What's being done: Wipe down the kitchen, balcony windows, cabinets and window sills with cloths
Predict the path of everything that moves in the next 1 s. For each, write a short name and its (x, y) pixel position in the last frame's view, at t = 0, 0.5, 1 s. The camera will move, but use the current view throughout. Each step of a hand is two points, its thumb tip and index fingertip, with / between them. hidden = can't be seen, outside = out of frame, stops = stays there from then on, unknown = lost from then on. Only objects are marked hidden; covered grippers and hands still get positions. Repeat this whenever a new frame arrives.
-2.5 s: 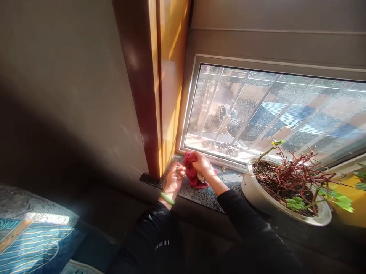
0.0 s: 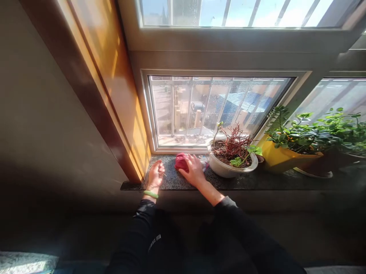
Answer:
right hand: (180, 170)/(183, 159) (259, 162)/(250, 160) (252, 157)/(248, 153)

